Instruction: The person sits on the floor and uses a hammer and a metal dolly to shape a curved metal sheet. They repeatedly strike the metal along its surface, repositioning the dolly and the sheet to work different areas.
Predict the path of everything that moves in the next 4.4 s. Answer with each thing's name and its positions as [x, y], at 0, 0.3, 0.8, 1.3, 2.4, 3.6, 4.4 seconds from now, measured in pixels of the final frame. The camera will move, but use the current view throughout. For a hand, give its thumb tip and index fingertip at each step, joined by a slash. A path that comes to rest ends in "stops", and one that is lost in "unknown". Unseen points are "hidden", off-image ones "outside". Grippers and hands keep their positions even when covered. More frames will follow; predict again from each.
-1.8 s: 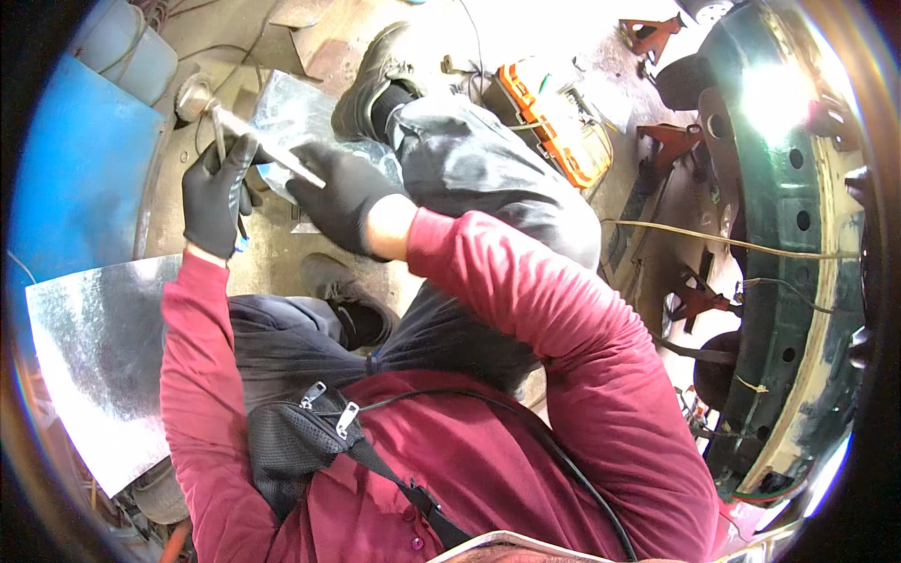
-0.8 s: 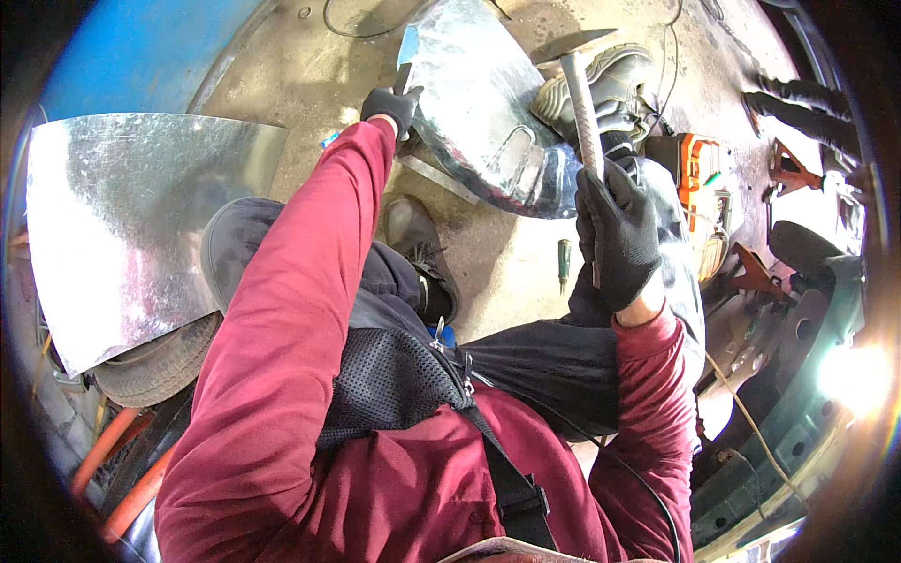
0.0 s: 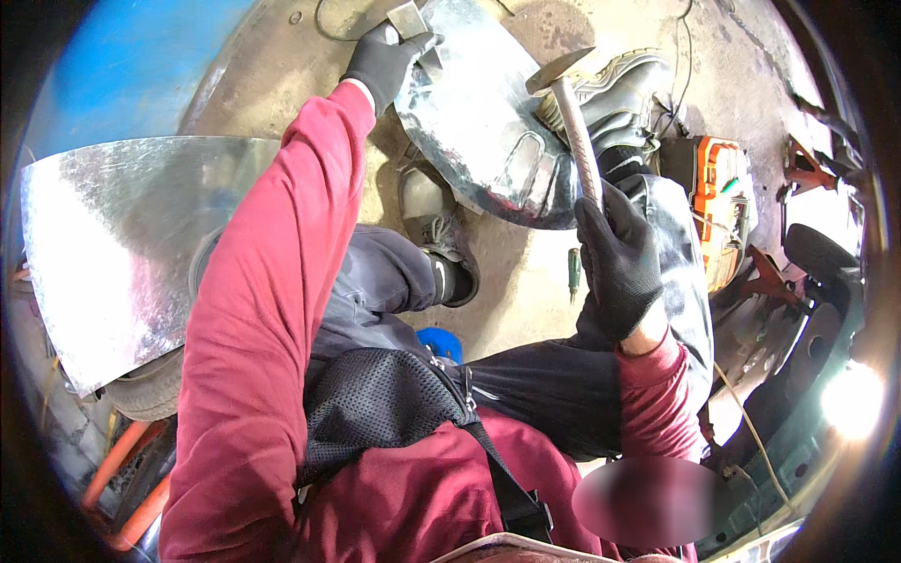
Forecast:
metal-handled cross-peen hammer: [577, 134] [591, 136] [631, 121] [608, 113] [548, 71] [543, 96] [569, 101]
flat steel bar dolly: [414, 34] [427, 44] [413, 54] [421, 64] [447, 70] [455, 61] [493, 71]
left hand: [433, 37]/[433, 34] [441, 57]/[444, 52] [429, 70]/[423, 66] [437, 81]/[428, 70] [457, 83]/[448, 75] [460, 73]/[450, 70] [484, 78]/[487, 68]
right hand: [584, 203]/[578, 185] [595, 202]/[589, 184] [629, 186]/[621, 188] [604, 185]/[611, 152] [568, 149]/[573, 88] [564, 162]/[569, 99] [578, 160]/[585, 122]

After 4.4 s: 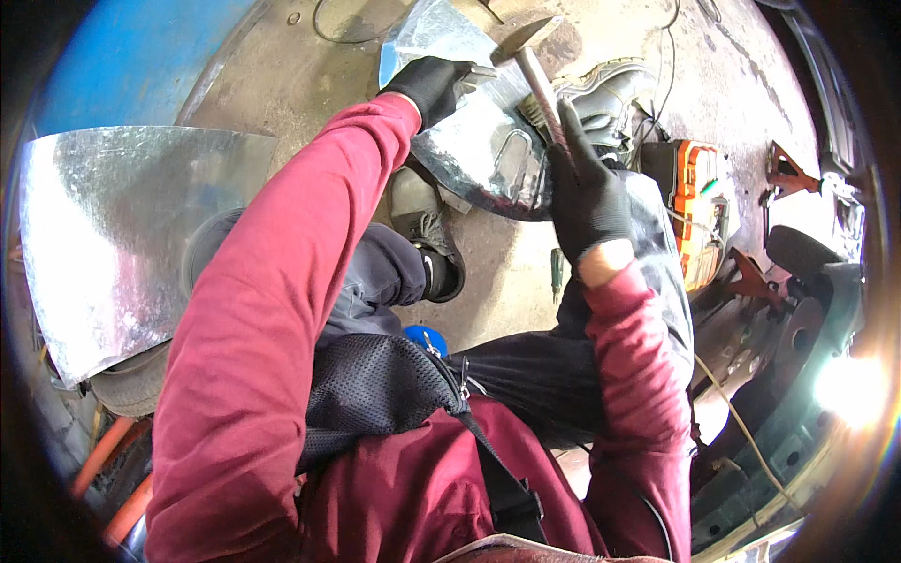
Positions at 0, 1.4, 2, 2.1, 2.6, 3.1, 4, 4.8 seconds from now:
metal-handled cross-peen hammer: [546, 101] [534, 177] [554, 167] [553, 165] [555, 156] [562, 126] [574, 127] [591, 124]
flat steel bar dolly: [476, 75] [440, 54] [446, 59] [449, 61] [456, 65] [469, 82] [437, 47] [422, 65]
left hand: [467, 81]/[470, 72] [450, 69]/[435, 73] [456, 72]/[418, 82] [457, 72]/[419, 82] [461, 80]/[449, 77] [466, 87]/[474, 76] [447, 59]/[435, 65] [445, 87]/[427, 78]
right hand: [555, 156]/[562, 121] [535, 234]/[547, 210] [551, 224]/[561, 201] [551, 223]/[562, 200] [555, 217]/[565, 194] [553, 198]/[570, 163] [558, 194]/[577, 160] [570, 191]/[587, 165]

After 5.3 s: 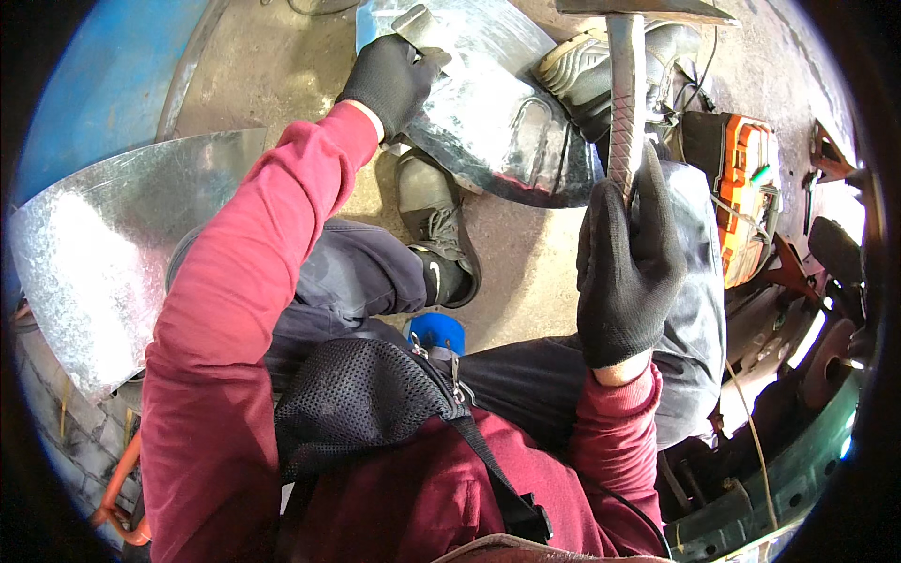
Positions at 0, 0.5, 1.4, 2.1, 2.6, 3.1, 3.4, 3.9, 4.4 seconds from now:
metal-handled cross-peen hammer: [626, 99] [586, 87] [528, 57] [605, 75] [731, 449] [693, 542] [718, 452] [748, 300] [760, 368]
flat steel bar dolly: [415, 28] [434, 37] [453, 42] [408, 22] [365, 44] [373, 40] [384, 66] [402, 73] [381, 20]
semicircular ribbed metal sheet: [481, 99] [481, 99] [481, 99] [481, 99] [481, 99] [473, 48] [475, 54] [495, 78] [483, 86]
left hand: [447, 60]/[435, 63] [455, 61]/[440, 63] [472, 57]/[448, 64] [431, 41]/[420, 42] [397, 56]/[405, 68] [401, 62]/[401, 66] [413, 69]/[409, 84] [437, 73]/[429, 86] [405, 32]/[385, 46]
right hand: [601, 195]/[629, 151] [606, 183]/[623, 102] [588, 140]/[578, 63] [633, 175]/[641, 107] [659, 487]/[725, 451] [624, 551]/[691, 533] [647, 496]/[709, 460] [701, 402]/[752, 335] [686, 446]/[741, 402]

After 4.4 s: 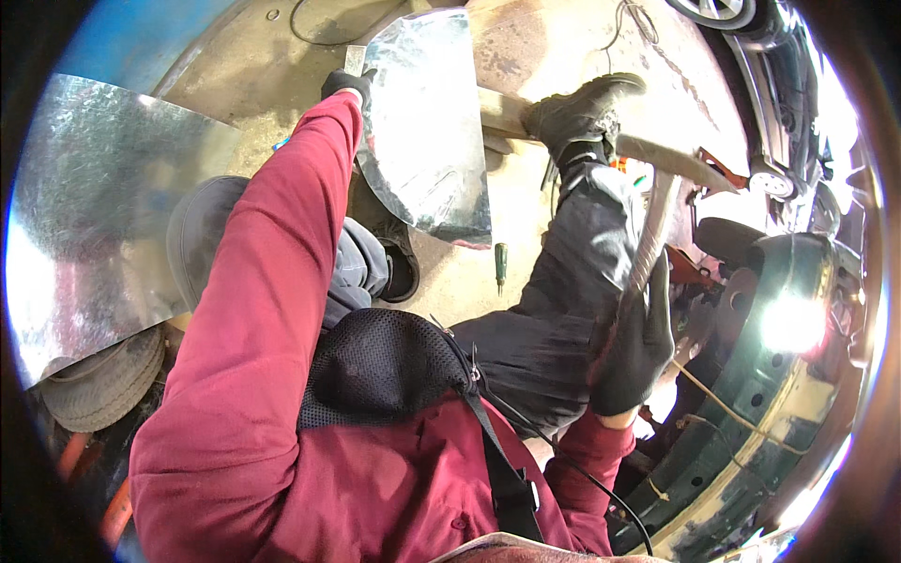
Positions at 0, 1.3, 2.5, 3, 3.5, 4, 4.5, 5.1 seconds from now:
metal-handled cross-peen hammer: [655, 232] [556, 152] [529, 161] [542, 153] [546, 153] [542, 156] [541, 153] [534, 91]
flat steel bar dolly: [355, 62] [364, 50] [433, 53] [452, 56] [448, 56] [441, 60] [450, 60] [456, 69]
semicircular ribbed metal sheet: [425, 127] [402, 135] [439, 121] stops
left hand: [371, 75]/[351, 85] [370, 64]/[350, 58] [459, 24]/[455, 27] [457, 73]/[456, 69] [448, 72]/[442, 64] [420, 72]/[424, 74] [442, 69]/[445, 76] [442, 73]/[447, 72]
right hand: [633, 299]/[654, 262] [589, 201]/[585, 168] [535, 192]/[538, 174] [547, 186]/[550, 170] [550, 186]/[553, 170] [547, 189]/[549, 173] [547, 187]/[550, 171] [546, 137]/[550, 108]

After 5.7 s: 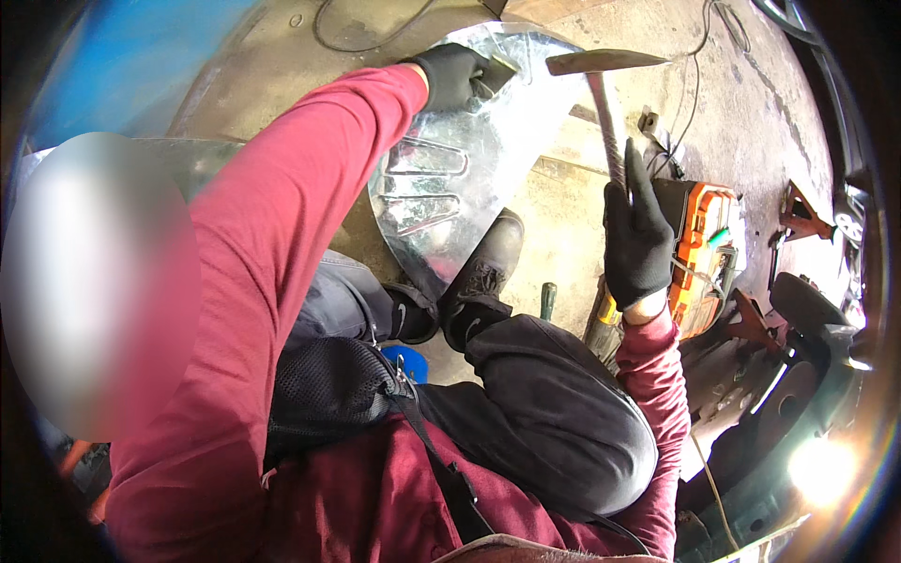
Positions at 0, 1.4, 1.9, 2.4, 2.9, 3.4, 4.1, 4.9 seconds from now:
metal-handled cross-peen hammer: [608, 127] [635, 154] [611, 111] [602, 115] [655, 145] [703, 112] [642, 118] [786, 146]
flat steel bar dolly: [493, 77] [503, 67] [520, 74] [518, 84] [499, 65] [513, 66] [491, 61] [521, 69]
left hand: [477, 87]/[484, 81] [494, 90]/[495, 80] [503, 94]/[497, 83] [492, 94]/[499, 87] [494, 87]/[482, 78] [503, 93]/[489, 81] [498, 81]/[490, 77] [511, 94]/[503, 80]
right hand: [611, 190]/[630, 145] [630, 217]/[648, 178] [617, 174]/[630, 130] [613, 177]/[619, 133] [651, 206]/[668, 169] [684, 192]/[708, 149] [638, 180]/[659, 135] [695, 168]/[707, 130]

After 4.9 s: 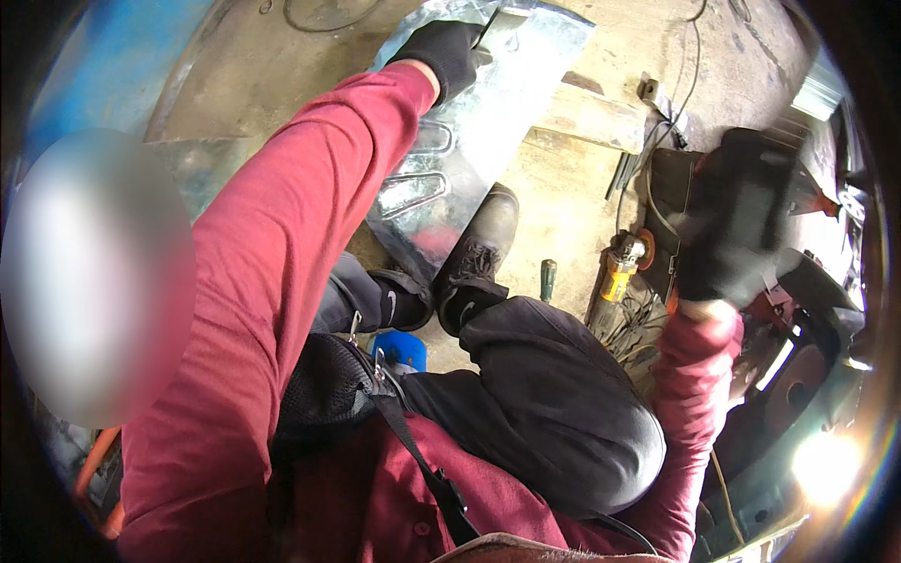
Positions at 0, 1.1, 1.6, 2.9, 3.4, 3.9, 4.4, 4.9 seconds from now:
metal-handled cross-peen hammer: [805, 113] [697, 57] [596, 61] [628, 115] [582, 44] [610, 74] [569, 166] [578, 174]
flat steel bar dolly: [500, 32] [474, 21] [476, 30] [336, 55] [330, 55] [328, 16] [395, 61] [480, 133]
semicircular ribbed metal sheet: [462, 129] [462, 129] [462, 129] [440, 92] [441, 86] [450, 78] [455, 93] [443, 89]
left hand: [490, 60]/[481, 46] [479, 50]/[467, 43] [477, 51]/[463, 45] [334, 68]/[330, 69] [328, 67]/[330, 68] [327, 25]/[329, 29] outside [459, 148]/[460, 124]
right hand: [703, 133]/[714, 90] [695, 117]/[718, 71] [613, 128]/[624, 77] [624, 155]/[632, 148] [580, 73]/[586, 74] [589, 105]/[592, 111] [533, 186]/[538, 191] [549, 197]/[561, 214]

